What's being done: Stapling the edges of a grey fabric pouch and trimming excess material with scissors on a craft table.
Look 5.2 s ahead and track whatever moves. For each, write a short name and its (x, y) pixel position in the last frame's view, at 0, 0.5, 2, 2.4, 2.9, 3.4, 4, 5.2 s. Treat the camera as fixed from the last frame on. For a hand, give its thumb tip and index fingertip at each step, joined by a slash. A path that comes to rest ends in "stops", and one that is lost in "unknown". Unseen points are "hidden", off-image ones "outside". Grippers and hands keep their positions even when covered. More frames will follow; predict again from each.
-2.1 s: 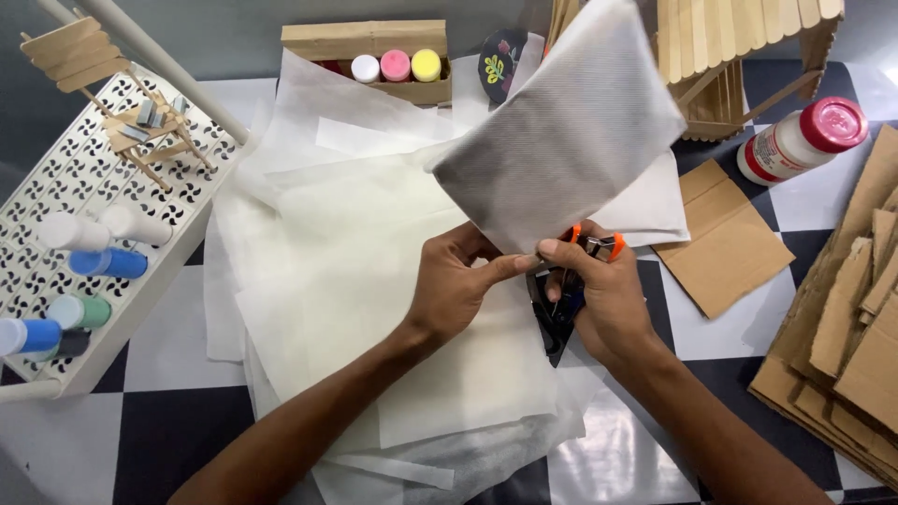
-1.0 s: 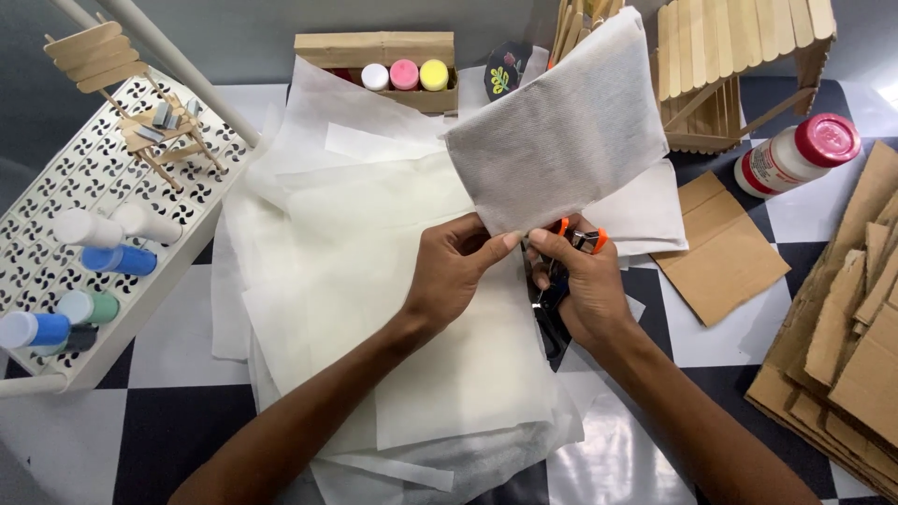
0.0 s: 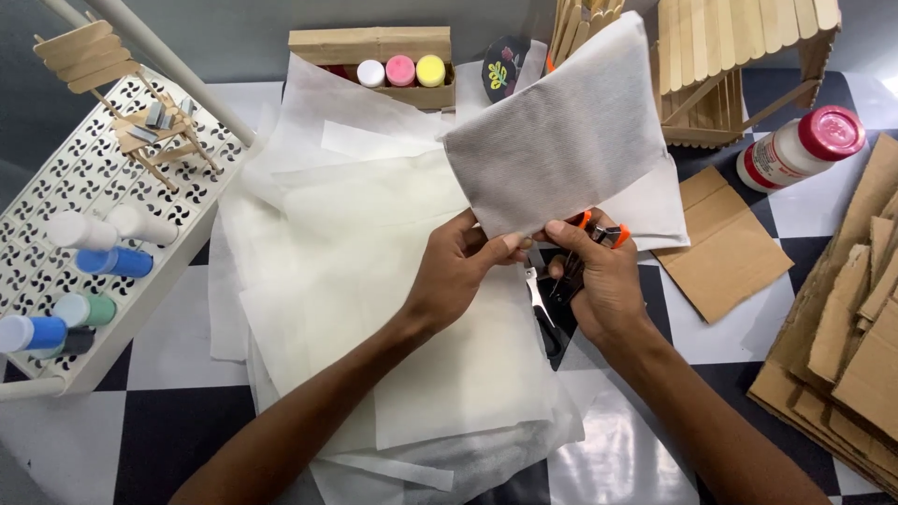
grey fabric pouch: (561, 135) (552, 138) (532, 145) (485, 129) (501, 129) (554, 143) (569, 144) (569, 142)
metal stapler with orange tips: (584, 257) (575, 258) (569, 255) (546, 229) (546, 235) hidden hidden (531, 257)
left hand: (522, 236)/(520, 224) (524, 245)/(513, 228) (532, 253)/(512, 231) (504, 227)/(476, 211) (516, 233)/(494, 210) (537, 257)/(527, 233) (527, 259)/(518, 233) (522, 251)/(525, 222)
right hand: (547, 225)/(559, 220) (536, 232)/(549, 226) (530, 229)/(550, 241) (516, 248)/(556, 202) (515, 246)/(538, 208) (523, 226)/(524, 228) (518, 230)/(519, 234) (535, 226)/(532, 240)

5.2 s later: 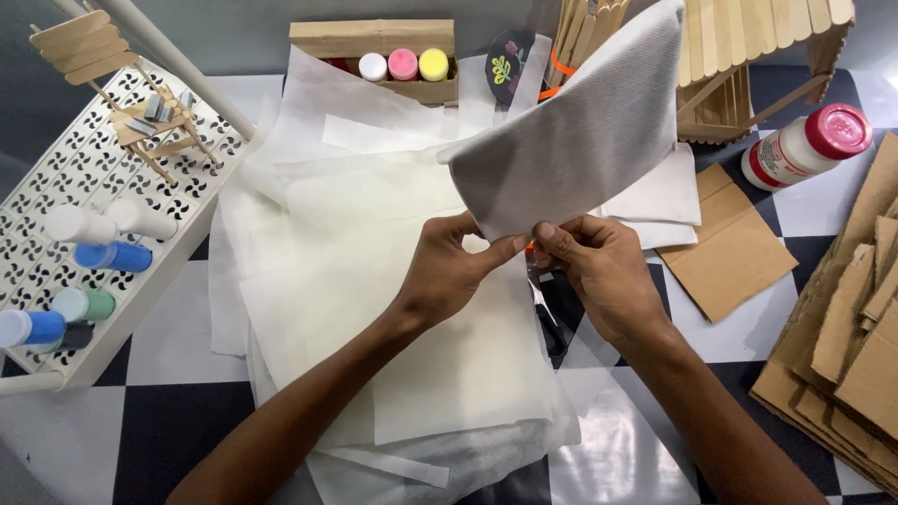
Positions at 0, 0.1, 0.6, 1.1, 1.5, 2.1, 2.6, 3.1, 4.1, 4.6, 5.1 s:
grey fabric pouch: (575, 137) (574, 138) (557, 133) (561, 137) (555, 131) (557, 126) (572, 131) (549, 121) (542, 128) stops
left hand: (526, 248)/(529, 219) (527, 245)/(526, 218) (523, 243)/(514, 218) (520, 245)/(519, 222) (535, 246)/(523, 224) (526, 246)/(517, 217) (529, 243)/(520, 213) (509, 234)/(499, 202) (519, 240)/(503, 213) (519, 242)/(508, 220) (518, 240)/(507, 226)
right hand: (539, 223)/(536, 237) (535, 222)/(535, 237) (535, 228)/(537, 245) (535, 228)/(530, 242) (535, 228)/(534, 242) (533, 228)/(535, 238) (537, 229)/(539, 240) (533, 267)/(539, 215) (547, 237)/(522, 223) (547, 239)/(526, 227) (545, 239)/(529, 233)

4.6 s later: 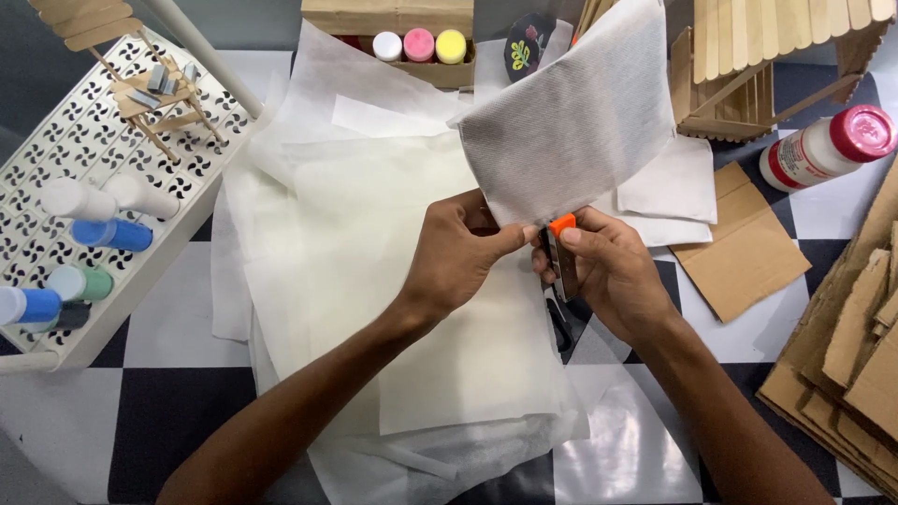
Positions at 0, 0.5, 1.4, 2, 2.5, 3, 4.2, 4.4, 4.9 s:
grey fabric pouch: (568, 119) (570, 123) (581, 124) (578, 115) (602, 118) (610, 114) (577, 122) (563, 135) (518, 100)
metal stapler with orange tips: (561, 255) (563, 256) (568, 258) (598, 249) (606, 248) (609, 246) (659, 225) (662, 221) (635, 238)
left hand: (536, 234)/(524, 212) (535, 233)/(522, 217) (547, 237)/(532, 218) (558, 231)/(542, 209) (558, 219)/(559, 224) (558, 225)/(546, 208) (503, 171)/(503, 157) (525, 194)/(515, 181) (512, 182)/(490, 163)
right hand: (565, 232)/(542, 220) (564, 233)/(546, 226) (566, 240)/(552, 229) (573, 231)/(573, 204) (581, 225)/(592, 207) (584, 222)/(595, 203) (625, 215)/(641, 188) (627, 217)/(638, 187) (606, 213)/(608, 201)

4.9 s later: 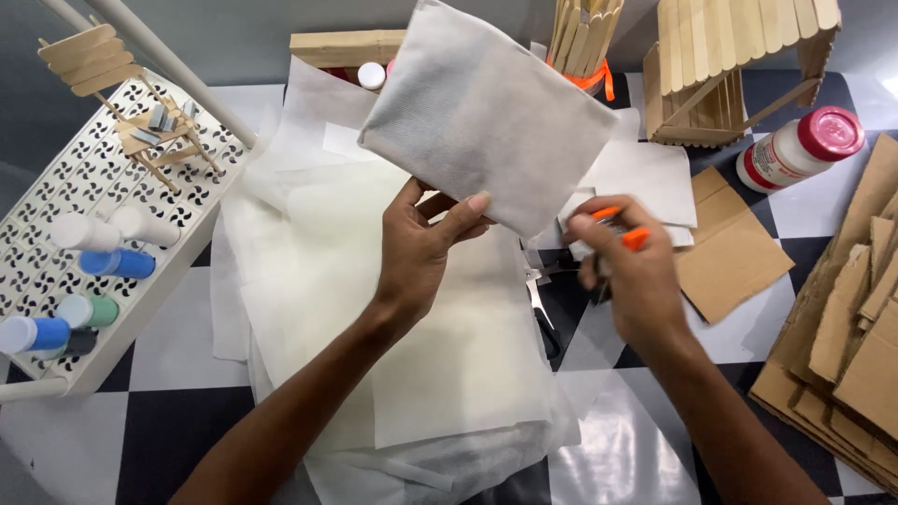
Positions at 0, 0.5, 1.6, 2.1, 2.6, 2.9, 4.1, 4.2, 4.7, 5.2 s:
grey fabric pouch: (487, 121) (501, 138) (435, 161) (451, 173) (451, 173) (456, 178) (470, 192) (463, 185) (470, 174) (558, 147)
metal stapler with orange tips: (609, 244) (598, 257) (541, 276) (537, 279) (543, 276) (542, 275) (545, 276) (545, 276) (582, 264) (662, 227)
left hand: (485, 197)/(466, 179) (513, 224)/(496, 191) (505, 225)/(492, 210) (514, 237)/(485, 209) (510, 240)/(485, 214) (512, 242)/(495, 217) (515, 248)/(512, 229) (516, 245)/(504, 222) (530, 245)/(512, 217) (497, 212)/(510, 227)
right hand: (579, 221)/(582, 210) (559, 234)/(575, 218) (550, 242)/(526, 235) (551, 238)/(528, 236) (566, 222)/(520, 220) (560, 229)/(524, 222) (556, 236)/(532, 230) (557, 232)/(532, 229) (557, 237)/(567, 221) (657, 191)/(666, 179)

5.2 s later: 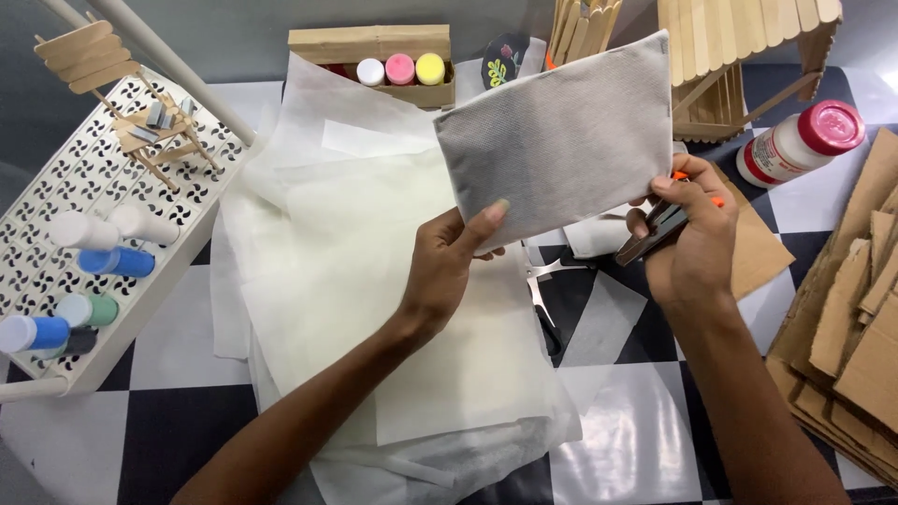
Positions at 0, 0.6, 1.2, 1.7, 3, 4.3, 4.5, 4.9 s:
grey fabric pouch: (558, 142) (573, 135) (571, 133) (567, 149) (562, 144) (579, 143) (584, 140) (565, 130)
metal stapler with orange tips: (662, 222) (674, 220) (676, 218) (672, 221) (568, 282) (574, 282) (579, 282) (594, 270)
left hand: (498, 208)/(510, 223) (506, 215)/(502, 198) (491, 195)/(503, 206) (478, 192)/(477, 191) (488, 203)/(479, 195) (503, 206)/(492, 196) (530, 228)/(502, 207) (528, 233)/(499, 208)
right hand: (658, 186)/(667, 174) (675, 177)/(687, 160) (672, 176)/(685, 162) (668, 180)/(676, 168) (530, 251)/(538, 244) (534, 257)/(551, 239) (541, 256)/(558, 240) (553, 250)/(570, 231)

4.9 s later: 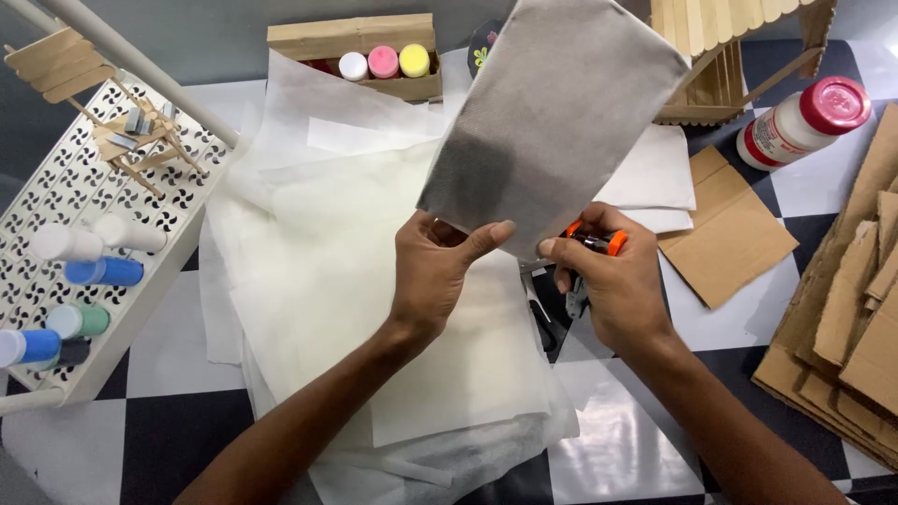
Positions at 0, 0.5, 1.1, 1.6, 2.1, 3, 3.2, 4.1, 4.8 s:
grey fabric pouch: (550, 119) (532, 123) (509, 117) (521, 175) (512, 193) (494, 135) (534, 111) (520, 112) (481, 111)
metal stapler with orange tips: (585, 264) (605, 254) (629, 263) (604, 284) (594, 304) (573, 287) (595, 273) (576, 283) (552, 281)
left hand: (514, 229)/(486, 203) (524, 244)/(500, 215) (523, 237)/(492, 209) (496, 206)/(437, 156) (514, 241)/(522, 237) (511, 251)/(520, 241) (530, 270)/(450, 173) (514, 245)/(496, 232) (504, 231)/(483, 239)
right hand: (542, 245)/(559, 224) (558, 235)/(573, 213) (530, 257)/(518, 247) (573, 222)/(571, 224) (563, 243)/(557, 242) (544, 239)/(542, 244) (574, 218)/(574, 231) (551, 235)/(557, 235) (553, 231)/(522, 230)

